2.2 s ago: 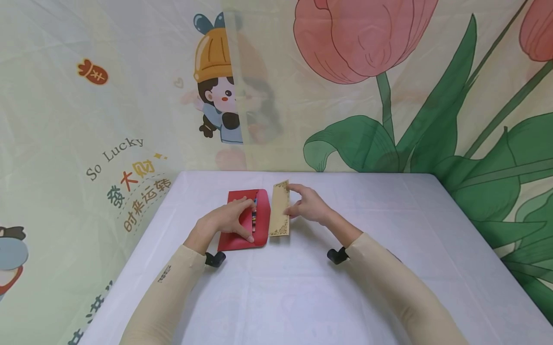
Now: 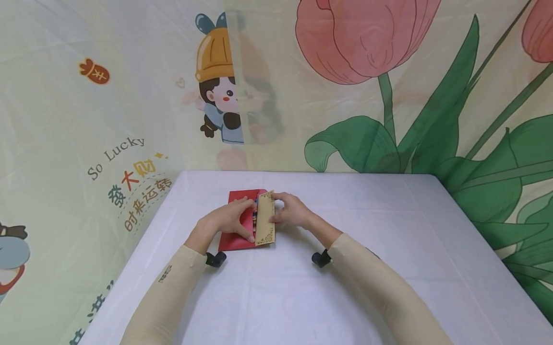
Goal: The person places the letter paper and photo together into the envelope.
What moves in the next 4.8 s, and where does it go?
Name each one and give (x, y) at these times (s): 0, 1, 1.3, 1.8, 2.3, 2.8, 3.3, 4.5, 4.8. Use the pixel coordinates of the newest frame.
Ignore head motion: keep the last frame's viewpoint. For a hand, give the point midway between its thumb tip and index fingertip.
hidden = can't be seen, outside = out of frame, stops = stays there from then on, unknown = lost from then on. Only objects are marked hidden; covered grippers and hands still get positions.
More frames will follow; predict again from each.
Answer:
folded beige letter paper: (265, 218) (261, 218) (261, 218) (259, 218) (259, 219) (257, 219) (257, 220) stops
right hand: (268, 207) (262, 206) (261, 207) (259, 207) (257, 209) (254, 210) stops

